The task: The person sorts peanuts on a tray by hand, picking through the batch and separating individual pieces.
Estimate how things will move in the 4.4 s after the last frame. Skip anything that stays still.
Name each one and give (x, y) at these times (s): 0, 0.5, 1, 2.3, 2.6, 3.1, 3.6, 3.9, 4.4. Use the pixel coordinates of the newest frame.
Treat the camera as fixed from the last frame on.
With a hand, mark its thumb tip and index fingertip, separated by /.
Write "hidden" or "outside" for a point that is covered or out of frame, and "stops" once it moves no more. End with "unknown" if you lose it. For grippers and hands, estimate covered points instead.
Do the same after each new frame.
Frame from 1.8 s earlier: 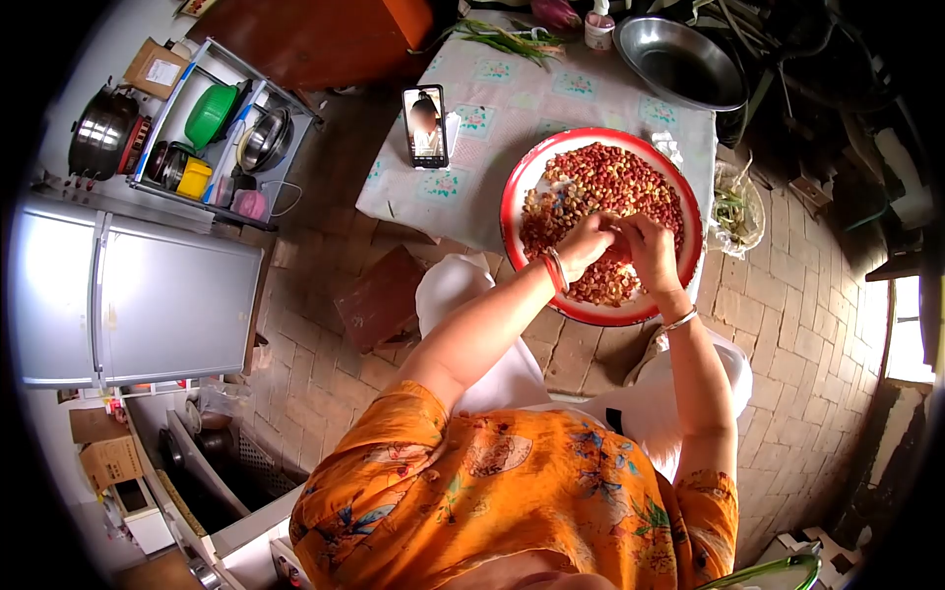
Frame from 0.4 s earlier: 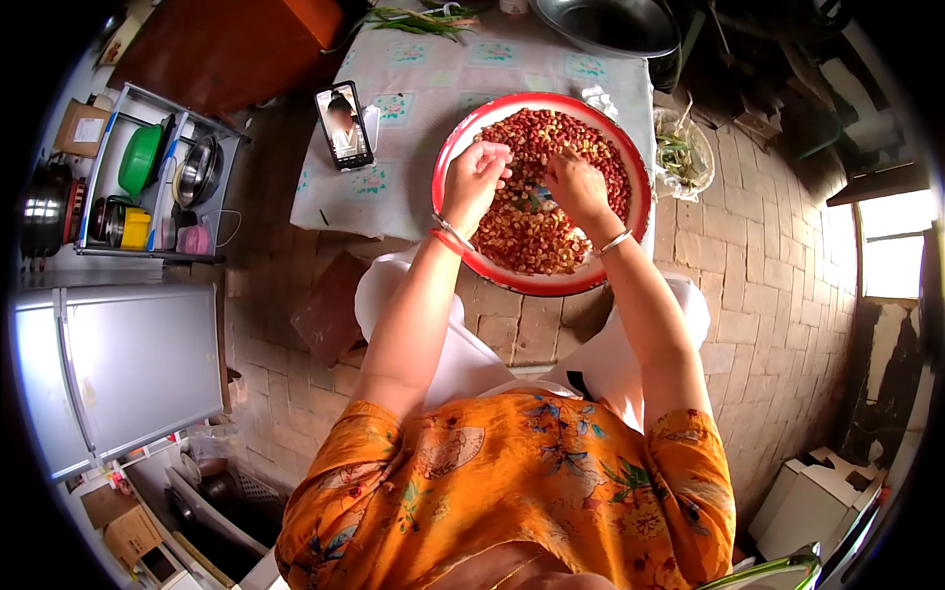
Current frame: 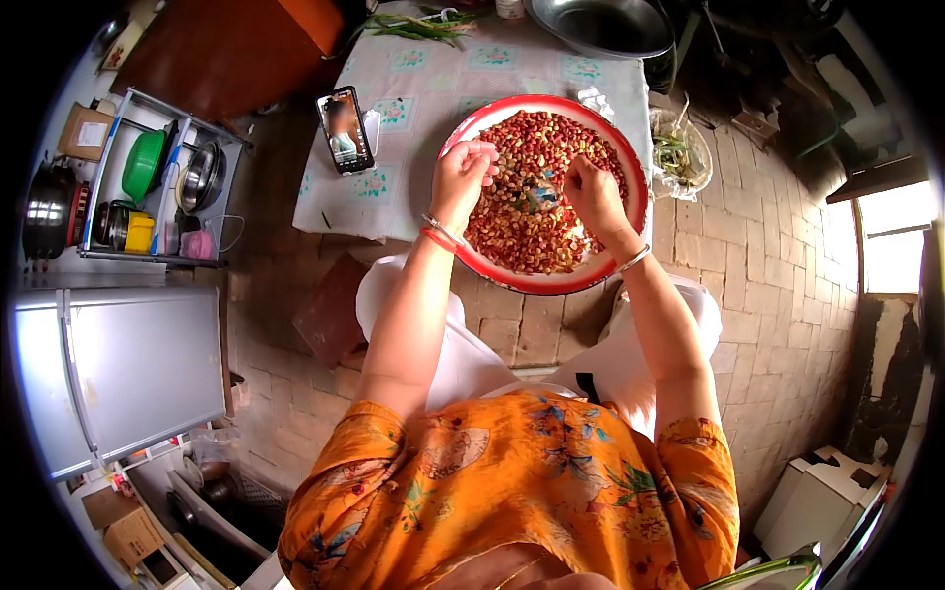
handful of peanuts: (484, 164) (516, 172) (534, 169) (531, 204) (523, 203) (508, 199) (522, 187) (521, 182) (537, 220)
left hand: (489, 154)/(495, 150) (521, 170)/(523, 166) (534, 174)/(535, 175) (532, 184)/(540, 187) (535, 192)/(535, 196) (518, 183)/(519, 188) (529, 190)/(532, 191) (523, 175)/(529, 177) (550, 226)/(551, 226)
right hand: (567, 179)/(573, 178) (566, 195)/(573, 201) (587, 188)/(586, 186) (575, 196)/(580, 199) (562, 175)/(566, 177) (537, 165)/(535, 162) (547, 177)/(552, 175) (561, 181)/(565, 182) (601, 200)/(599, 199)

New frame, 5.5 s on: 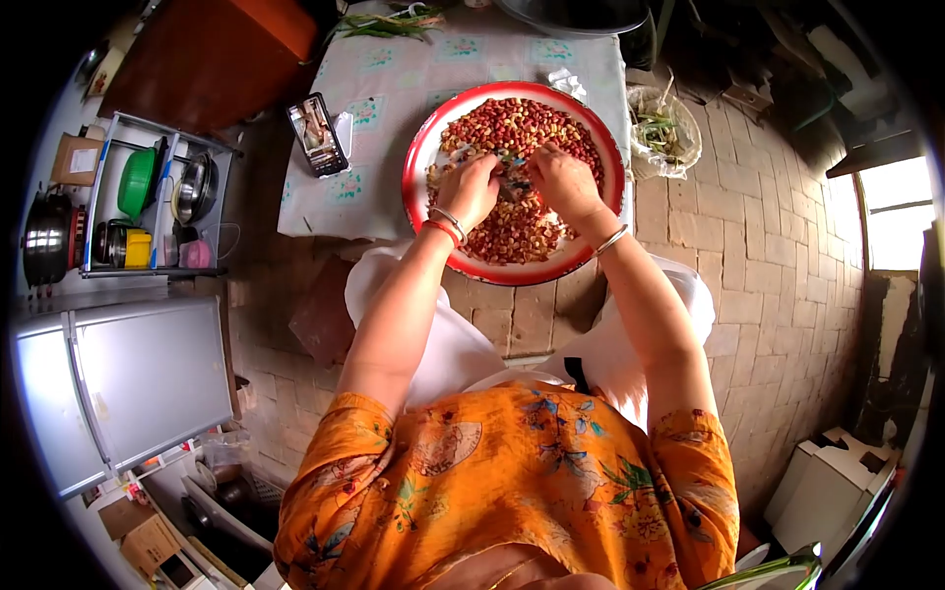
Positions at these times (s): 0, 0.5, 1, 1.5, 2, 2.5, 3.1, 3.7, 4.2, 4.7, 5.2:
handful of peanuts: (492, 173) (516, 169) (499, 169) (496, 173) (495, 178) hidden hidden (510, 187) (524, 191) (516, 189) (513, 188)
left hand: (497, 179)/(496, 172) (503, 183)/(524, 164) (500, 173)/(504, 169) (503, 164)/(513, 158) (509, 162)/(512, 165) (506, 187)/(505, 180) (504, 184)/(500, 190) (520, 192)/(518, 190) (534, 191)/(543, 192) (520, 179)/(534, 176) (516, 174)/(530, 170)
right hand: (535, 167)/(538, 164) (546, 177)/(549, 173) (553, 161)/(556, 160) (587, 175)/(592, 173) (596, 192)/(602, 188) (600, 195)/(603, 187) (590, 200)/(588, 199) (574, 195)/(580, 190) (536, 183)/(539, 181) (532, 178)/(534, 177) (532, 171)/(532, 171)

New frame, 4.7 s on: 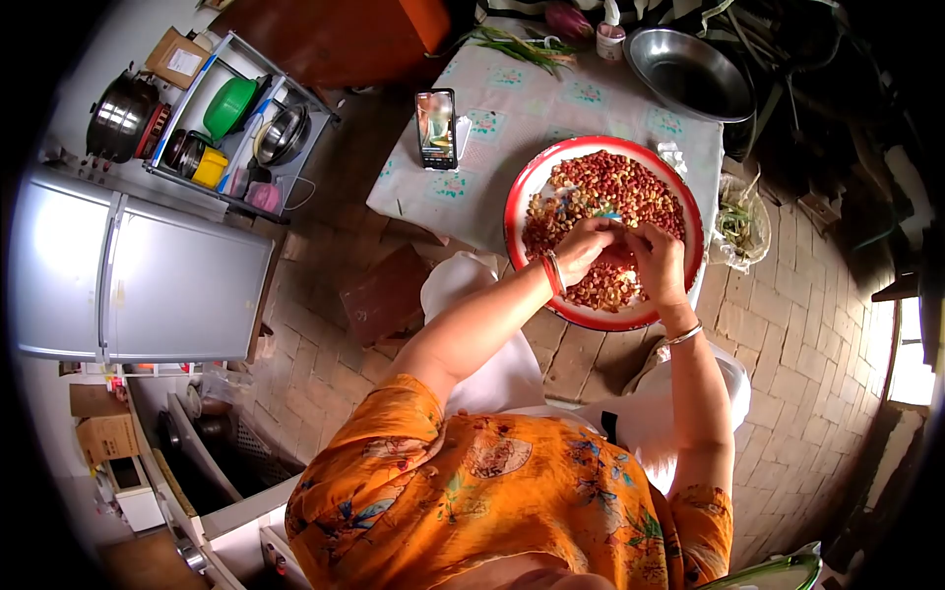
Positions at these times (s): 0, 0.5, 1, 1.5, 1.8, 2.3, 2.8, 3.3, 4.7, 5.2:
handful of peanuts: (613, 240) (612, 239) (608, 233) (602, 226) (599, 236) (590, 231) (596, 226) (604, 239) (600, 241) (601, 230)
left hand: (619, 232)/(631, 234) (619, 227)/(631, 227) (605, 212)/(625, 220) (609, 221)/(626, 212) (608, 225)/(618, 223) (594, 214)/(605, 219) (585, 191)/(616, 211) (600, 202)/(631, 220) (612, 229)/(623, 225) (606, 221)/(616, 217)
right hand: (631, 235)/(632, 235) (634, 229)/(633, 229) (651, 228)/(649, 230) (634, 254)/(632, 249) (636, 247)/(635, 246) (632, 250)/(633, 249) (633, 250)/(631, 242) (617, 244)/(618, 226) (620, 221)/(630, 227) (637, 222)/(634, 222)

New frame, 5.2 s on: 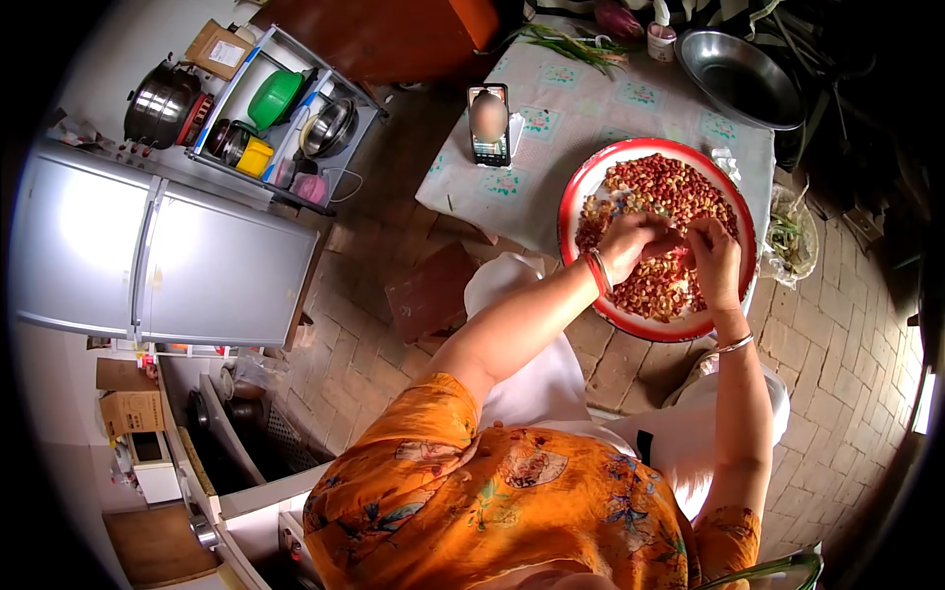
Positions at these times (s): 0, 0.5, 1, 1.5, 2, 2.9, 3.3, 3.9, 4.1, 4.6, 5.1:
left hand: (661, 228)/(671, 224) (662, 227)/(670, 221) (656, 221)/(665, 217) (651, 225)/(657, 216) (650, 235)/(653, 227) (657, 219)/(656, 229) (662, 229)/(661, 237) (672, 236)/(683, 242) (669, 239)/(683, 241) (668, 235)/(681, 237) (666, 252)/(665, 249)
right hand: (692, 231)/(690, 230) (697, 237)/(690, 233) (685, 243)/(679, 234) (709, 255)/(711, 251) (708, 265)/(708, 256) (713, 270)/(710, 265) (701, 258)/(706, 254) (682, 238)/(678, 239) (678, 241)/(676, 239) (689, 240)/(690, 241) (725, 279)/(723, 278)

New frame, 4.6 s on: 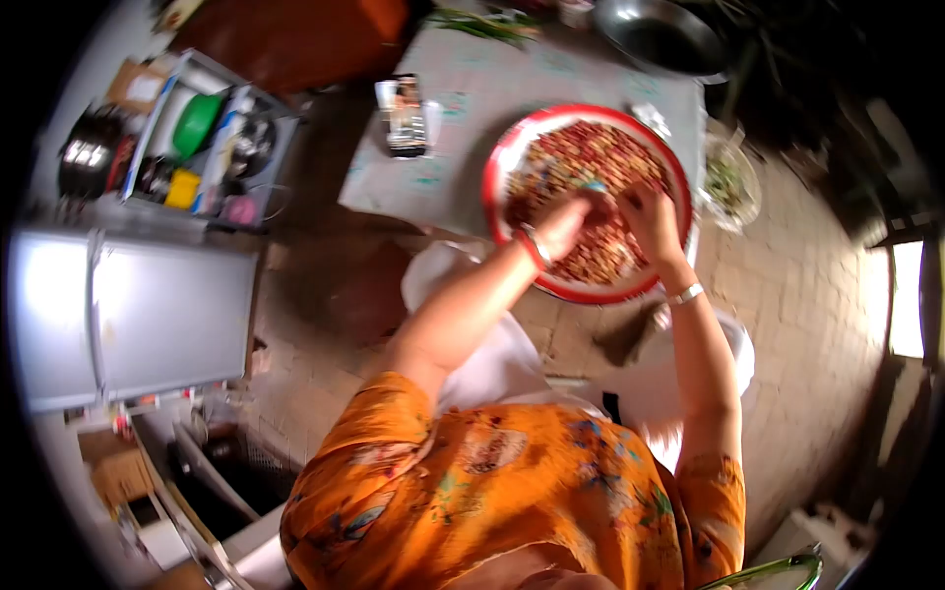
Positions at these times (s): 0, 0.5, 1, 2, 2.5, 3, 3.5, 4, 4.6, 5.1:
handful of peanuts: (591, 208) (587, 211) (591, 208) (588, 204) (591, 210) (593, 207) (585, 189) (606, 198) (592, 210) (605, 213)
left hand: (597, 199)/(611, 200) (598, 216)/(597, 214) (602, 212)/(602, 207) (596, 196)/(607, 196) (597, 201)/(611, 199) (603, 208)/(610, 203) (594, 185)/(600, 183) (607, 207)/(614, 204) (596, 213)/(593, 212) (617, 215)/(615, 215)
right hand: (619, 201)/(621, 202) (663, 235)/(661, 233) (655, 244)/(655, 242) (619, 194)/(624, 202) (612, 199)/(610, 201) (647, 237)/(646, 236) (631, 242)/(637, 238) (656, 216)/(658, 216) (651, 247)/(654, 242) (633, 227)/(637, 217)

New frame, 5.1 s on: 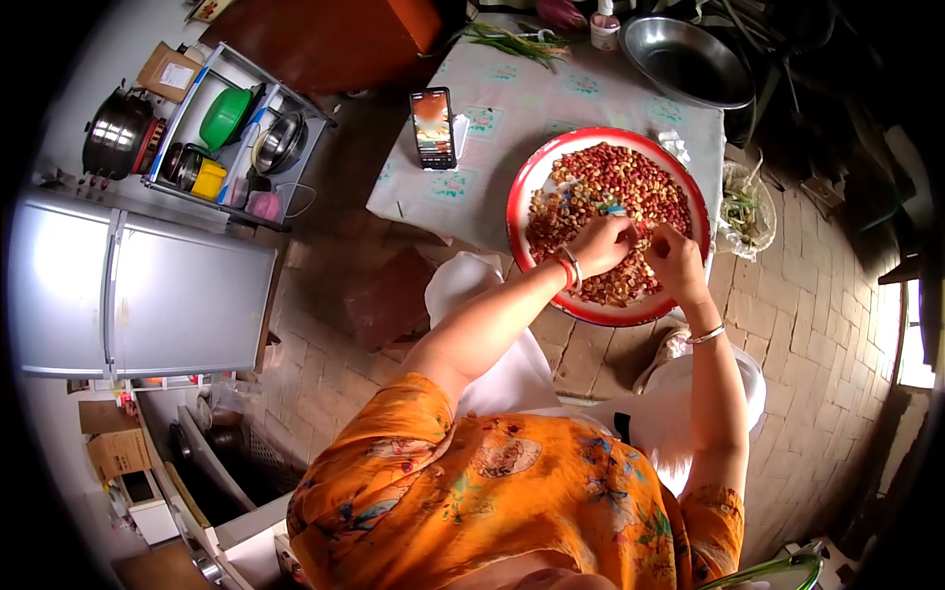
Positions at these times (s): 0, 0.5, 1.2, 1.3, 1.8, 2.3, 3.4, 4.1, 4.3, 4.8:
left hand: (635, 239)/(633, 239) (627, 235)/(640, 230) (624, 232)/(633, 235) (622, 233)/(633, 234) (617, 232)/(630, 233) (619, 233)/(629, 232) (625, 234)/(634, 235) (625, 258)/(644, 253) (617, 259)/(626, 258) (619, 236)/(627, 236)
right hand: (650, 251)/(654, 242) (630, 227)/(631, 224) (655, 229)/(652, 237) (663, 236)/(658, 237) (654, 267)/(656, 260) (645, 231)/(652, 234) (654, 228)/(657, 233) (668, 249)/(669, 245) (662, 249)/(664, 242) (657, 228)/(660, 227)

